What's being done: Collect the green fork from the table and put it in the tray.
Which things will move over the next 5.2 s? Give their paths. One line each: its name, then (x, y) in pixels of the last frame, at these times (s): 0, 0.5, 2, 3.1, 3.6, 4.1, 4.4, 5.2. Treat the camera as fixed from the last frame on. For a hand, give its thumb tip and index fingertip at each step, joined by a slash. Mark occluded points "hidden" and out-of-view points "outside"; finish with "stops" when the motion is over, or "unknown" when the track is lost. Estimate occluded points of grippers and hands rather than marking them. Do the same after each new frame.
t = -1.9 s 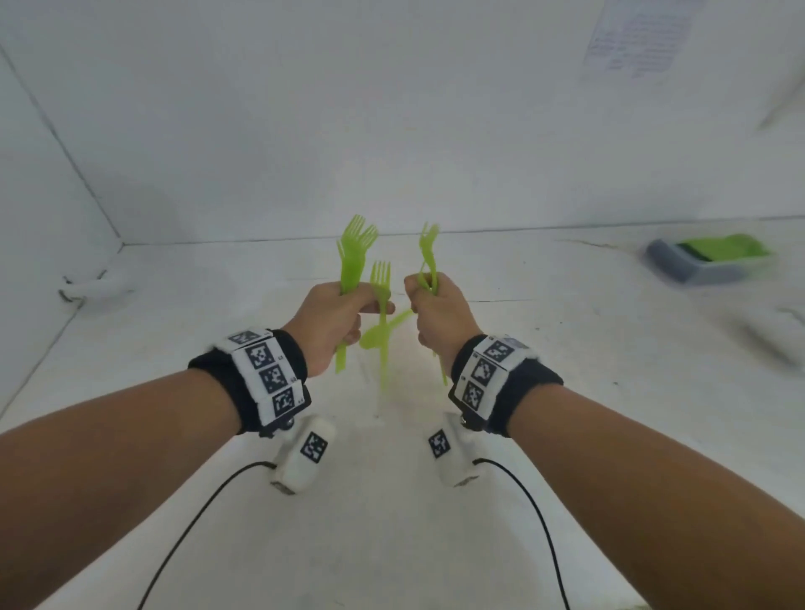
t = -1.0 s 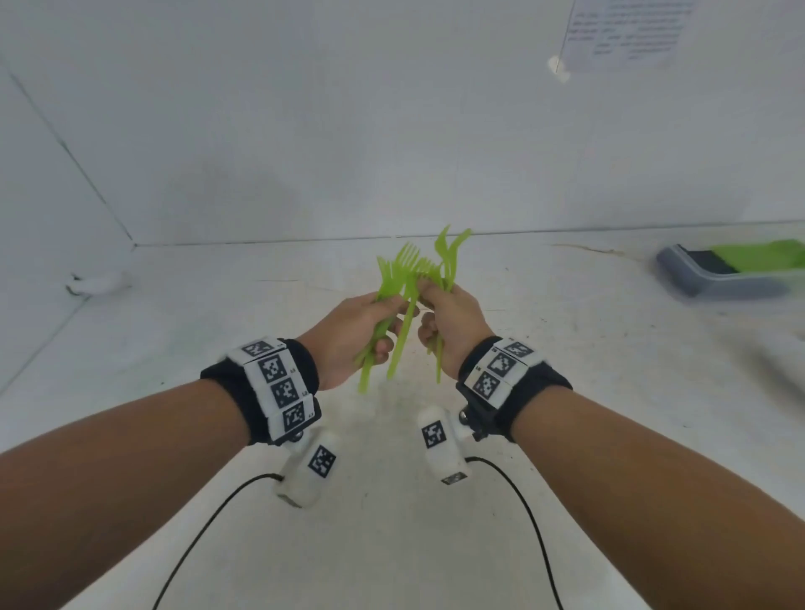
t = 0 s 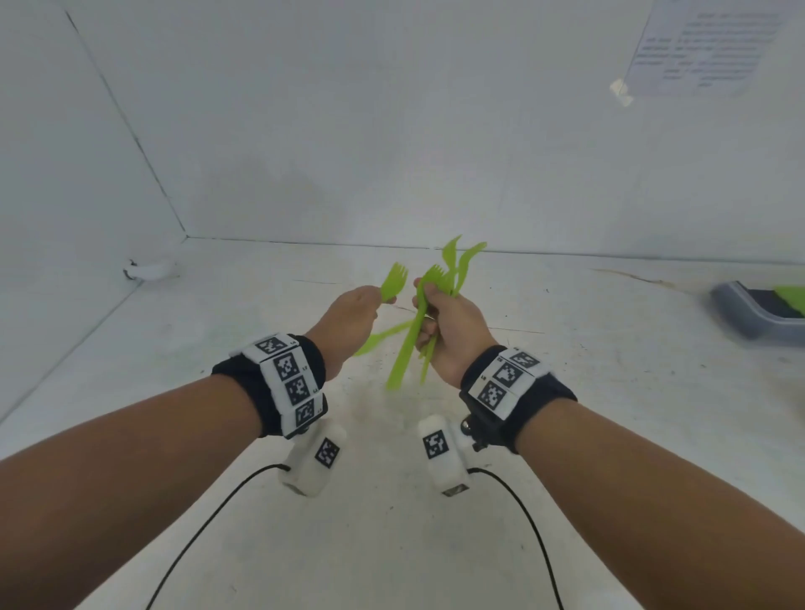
bunch of green plastic forks: (424, 306) (398, 307) (385, 311) (359, 301) (354, 293) (349, 288) (350, 286) (306, 316)
single green plastic utensil: (384, 335) (384, 335) (384, 335) (384, 335) (384, 335) (384, 335) (384, 335) (369, 343)
left hand: (380, 292)/(391, 302) (392, 305)/(412, 307) (389, 301)/(394, 304) (362, 283)/(375, 285) (354, 272)/(366, 279) (346, 269)/(359, 274) (352, 264)/(363, 268) (321, 317)/(317, 329)
right hand: (427, 289)/(415, 289) (392, 284)/(381, 289) (406, 310)/(390, 282) (365, 293)/(364, 265) (376, 288)/(369, 265) (371, 287)/(356, 267) (363, 283)/(347, 259) (370, 340)/(378, 338)

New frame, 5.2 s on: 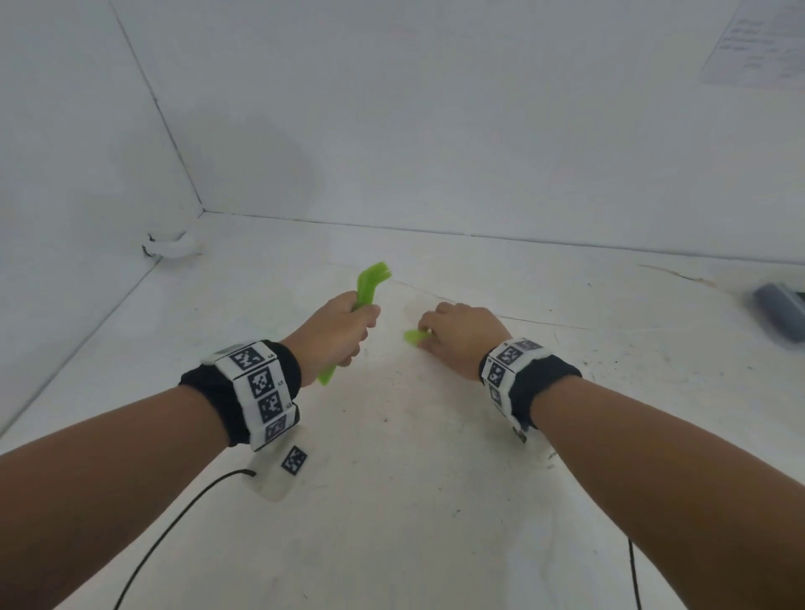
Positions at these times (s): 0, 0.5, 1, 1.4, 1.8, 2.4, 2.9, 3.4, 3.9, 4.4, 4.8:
bunch of green plastic forks: (360, 307) (535, 313) outside outside outside outside outside outside outside outside outside
single green plastic utensil: (419, 336) (624, 306) outside outside outside outside outside hidden hidden hidden hidden
left hand: (375, 308)/(371, 320) (567, 329)/(558, 332) outside outside outside outside outside outside outside outside outside
right hand: (420, 333)/(424, 329) (622, 309)/(642, 296) outside outside outside outside outside outside outside outside outside

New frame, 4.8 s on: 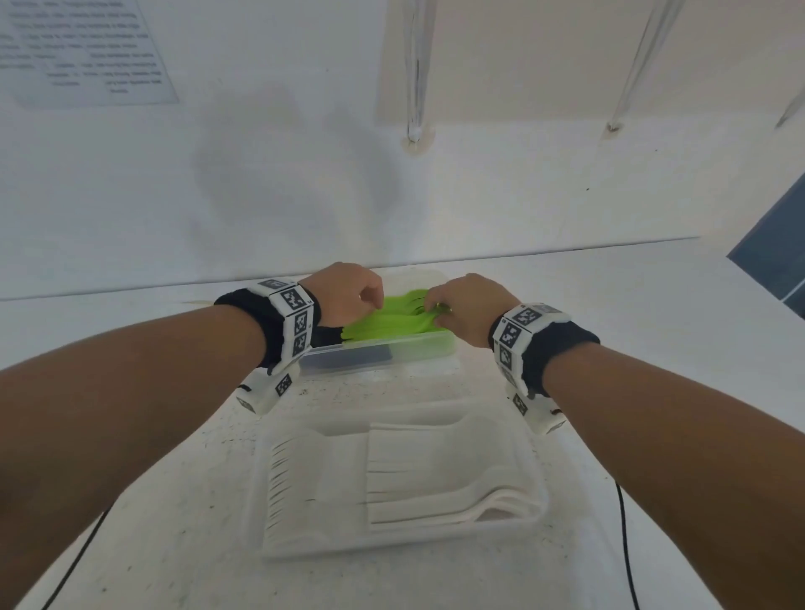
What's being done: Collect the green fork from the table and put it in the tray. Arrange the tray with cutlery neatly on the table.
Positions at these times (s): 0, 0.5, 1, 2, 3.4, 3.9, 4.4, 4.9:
clear lidded tray of white cutlery: (399, 478) (399, 478) (399, 478) (399, 478) (399, 478) (399, 478) (394, 461) (369, 420)
left hand: (372, 303)/(378, 308) (363, 330)/(352, 325) (379, 336)/(390, 327) (374, 336)/(380, 325) (372, 329)/(372, 333) (349, 321)/(334, 299) (270, 454)/(259, 479) (243, 424)/(239, 441)
right hand: (436, 313)/(427, 308) (437, 303)/(438, 297) (435, 299)/(438, 296) (436, 300)/(437, 295) (422, 326)/(431, 325) (445, 315)/(462, 299) (517, 411)/(512, 419) (473, 353)/(476, 372)

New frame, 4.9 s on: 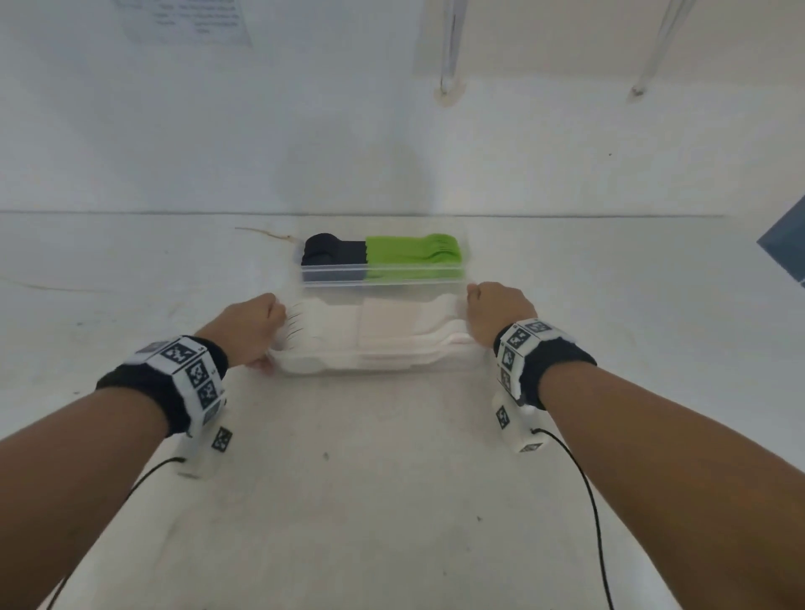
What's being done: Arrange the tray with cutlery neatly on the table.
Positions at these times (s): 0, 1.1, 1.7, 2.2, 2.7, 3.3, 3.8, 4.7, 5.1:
clear lidded tray of white cutlery: (380, 335) (371, 429) (373, 421) (375, 428) (376, 422) (371, 375) (374, 354) stops
left hand: (278, 312)/(273, 327) (256, 392)/(244, 418) (270, 360)/(285, 364) (261, 233)/(266, 240) (283, 368)/(282, 350) (308, 360)/(273, 305) (308, 340)/(280, 305) (296, 299)/(281, 314) (293, 299)/(277, 312)
right hand: (475, 282)/(478, 304) (484, 371)/(487, 387) (487, 362)/(472, 357) (504, 256)/(506, 236) (473, 361)/(481, 364) (461, 324)/(475, 325) (462, 312)/(466, 307) (448, 307)/(484, 317) (445, 305)/(479, 320)

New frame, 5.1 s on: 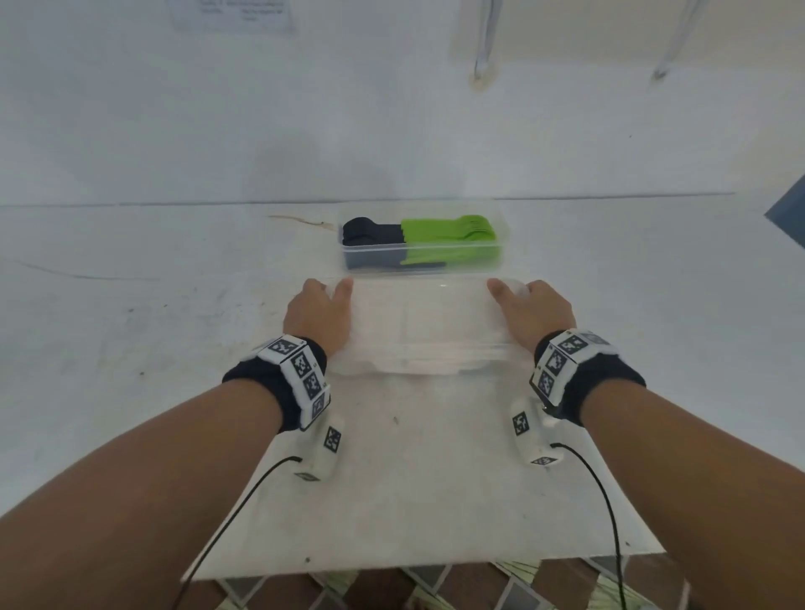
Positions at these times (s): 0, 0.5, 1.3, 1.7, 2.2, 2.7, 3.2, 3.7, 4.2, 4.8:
clear lidded tray of white cutlery: (424, 327) (249, 327) (84, 272) (95, 261) stops
clear lidded tray of green and black cutlery: (420, 241) (420, 241) (420, 241) (420, 241) (420, 241) (420, 241) (414, 245) (418, 262) (421, 312) (417, 318)
left hand: (346, 277)/(326, 292) (149, 281)/(125, 319) outside outside (6, 199)/(12, 201) (224, 242)/(231, 238) (341, 232)/(334, 250) (332, 250)/(322, 257) (318, 263)/(321, 290) (342, 258)/(348, 262)
right hand: (494, 277)/(521, 294) (309, 289)/(348, 291) (101, 231)/(147, 232) (111, 221)/(151, 223) (114, 219)/(171, 221) (294, 237)/(343, 251) (491, 226)/(517, 233) (515, 246)/(523, 251) (542, 282)/(538, 296) (506, 261)/(502, 264)

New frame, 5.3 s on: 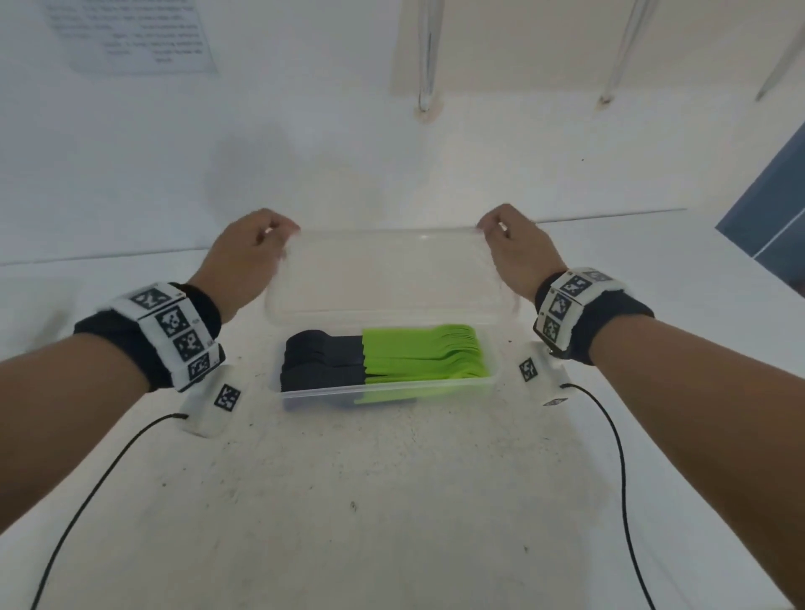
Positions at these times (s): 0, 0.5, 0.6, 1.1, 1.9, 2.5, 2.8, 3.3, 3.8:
clear lidded tray of green and black cutlery: (384, 361) (382, 353) (382, 352) (376, 353) (378, 355) (341, 363) (218, 399) outside outside
left hand: (289, 222)/(295, 228) (301, 306)/(293, 315) (307, 312)/(285, 295) (294, 312)/(287, 312) (295, 309)/(293, 316) (244, 321)/(228, 343) (59, 377)/(50, 404) outside outside
right hand: (493, 224)/(482, 232) (466, 297)/(463, 305) (466, 296)/(464, 303) (455, 286)/(458, 304) (456, 293)/(459, 311) (421, 313)/(427, 328) (275, 336)/(299, 346) outside/(44, 398) outside/(11, 377)

